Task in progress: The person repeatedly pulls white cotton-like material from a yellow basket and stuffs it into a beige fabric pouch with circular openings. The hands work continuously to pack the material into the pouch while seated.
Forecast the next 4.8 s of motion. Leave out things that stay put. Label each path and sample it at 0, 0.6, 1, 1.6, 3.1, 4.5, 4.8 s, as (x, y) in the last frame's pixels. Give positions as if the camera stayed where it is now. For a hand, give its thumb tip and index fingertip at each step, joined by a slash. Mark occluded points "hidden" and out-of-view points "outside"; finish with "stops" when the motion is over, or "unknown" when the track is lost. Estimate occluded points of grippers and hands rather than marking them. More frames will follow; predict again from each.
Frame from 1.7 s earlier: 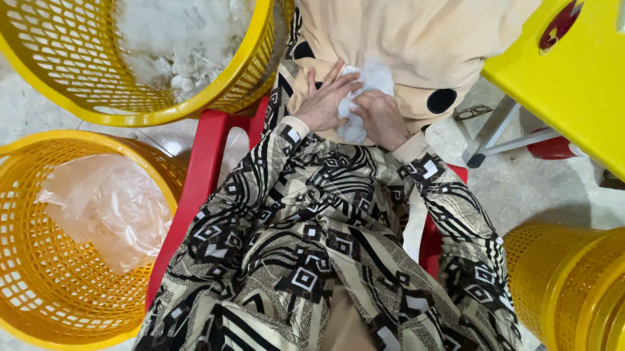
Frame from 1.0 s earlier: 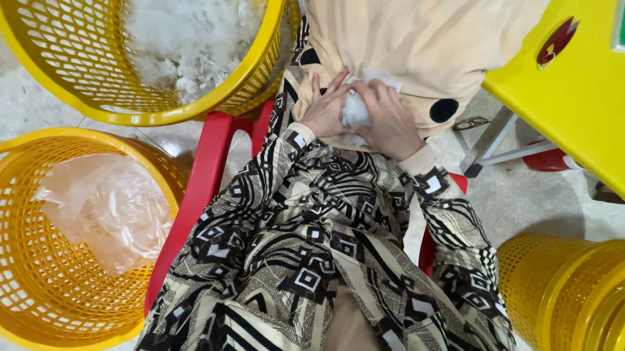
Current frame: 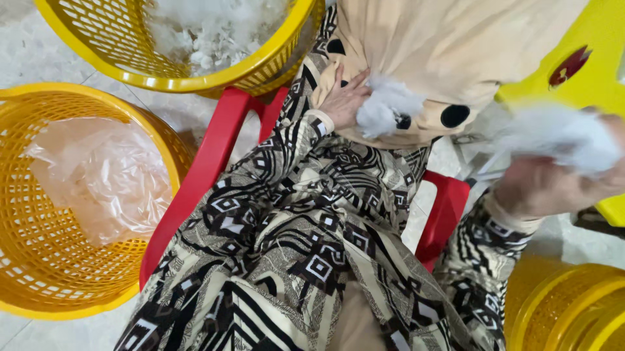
beige plush fabric pouch with black circles: (435, 54) (441, 20) (441, 20) (441, 20) (441, 20) (413, 71) (414, 65)
tuft of white stuffing: (557, 137) (270, 7) outside (220, 6) hidden hidden hidden
tuft of white stuffing: hidden hidden hidden hidden hidden (397, 119) (407, 128)
left hand: (355, 123)/(364, 98) (246, 19)/outside outside (199, 18)/outside (194, 54)/outside (373, 122)/(377, 112) (369, 117)/(376, 111)
right hand: (568, 128)/(589, 114) (281, 7)/outside outside (238, 6)/outside (277, 30)/outside (407, 116)/(408, 119) (426, 129)/(426, 131)

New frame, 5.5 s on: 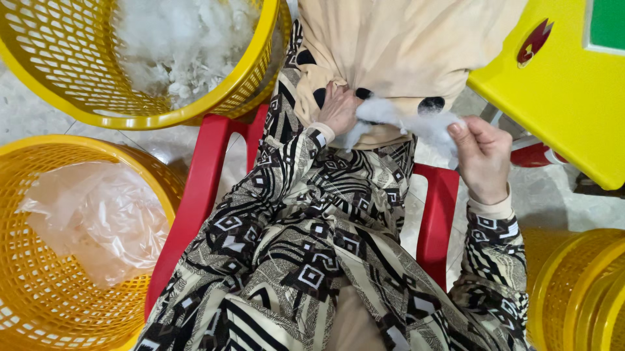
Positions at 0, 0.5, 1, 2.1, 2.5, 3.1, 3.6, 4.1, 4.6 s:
beige plush fabric pouch with black circles: (400, 57) (376, 51) (370, 4) stops
tuft of white stuffing: (432, 129) (421, 24) (147, 43) (117, 33) (132, 42) (142, 48) (121, 24) hidden hidden
left hand: (367, 124)/(365, 106) (351, 114)/(356, 70) (151, 33)/(151, 26) (136, 56)/(116, 41) (153, 59)/(117, 30) (149, 59)/(126, 40) (24, 84)/(4, 68) (104, 42)/outside (257, 69)/(238, 13)
right hand: (455, 128)/(449, 130) (451, 21)/(449, 33) (176, 67)/(143, 36) outside (138, 41)/(137, 31) (168, 23)/outside outside (249, 12)/outside (371, 118)/(385, 88)

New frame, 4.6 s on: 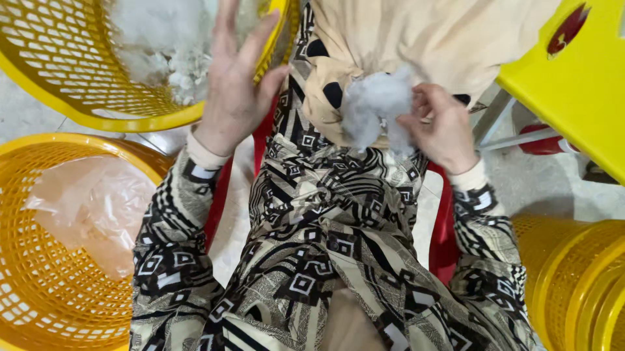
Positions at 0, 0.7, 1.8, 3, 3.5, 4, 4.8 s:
beige plush fabric pouch with black circles: (420, 49) (414, 54) (424, 52) outside stops
tuft of white stuffing: (381, 100) (389, 111) (438, 143) (165, 40) (165, 51) outside (150, 25)
left hand: (288, 73)/(273, 18) (382, 122)/(391, 91) (381, 105)/(388, 101) (144, 29)/(162, 15) (173, 44)/(174, 37) (98, 46)/(79, 40) (148, 52)/(147, 46)
right hand: (400, 117)/(414, 87) (391, 114)/(386, 103) (461, 153)/(458, 149) (187, 40)/(176, 21) (172, 57)/(188, 49) outside outside

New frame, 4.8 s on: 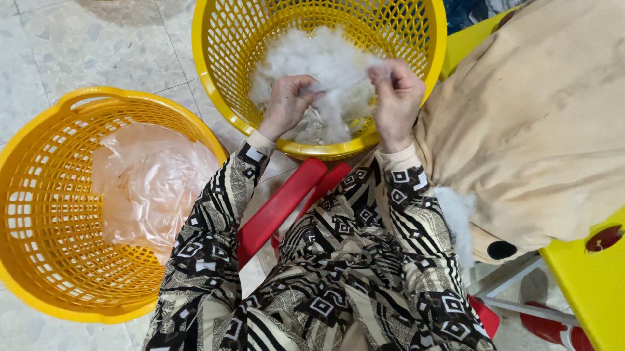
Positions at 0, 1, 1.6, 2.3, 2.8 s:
beige plush fabric pouch with black circles: (522, 137) (522, 137) (522, 137) (535, 192) (530, 184)
tuft of white stuffing: (344, 83) (320, 88) hidden hidden hidden
left hand: (320, 94)/(322, 89) (298, 89)/(294, 78) (285, 86)/(293, 39) (452, 231)/(482, 207) (452, 198)/(451, 216)
right hand: (374, 68)/(371, 70) (349, 94)/(360, 65) (374, 121)/(375, 70) (460, 240)/(469, 230) (428, 216)/(430, 205)

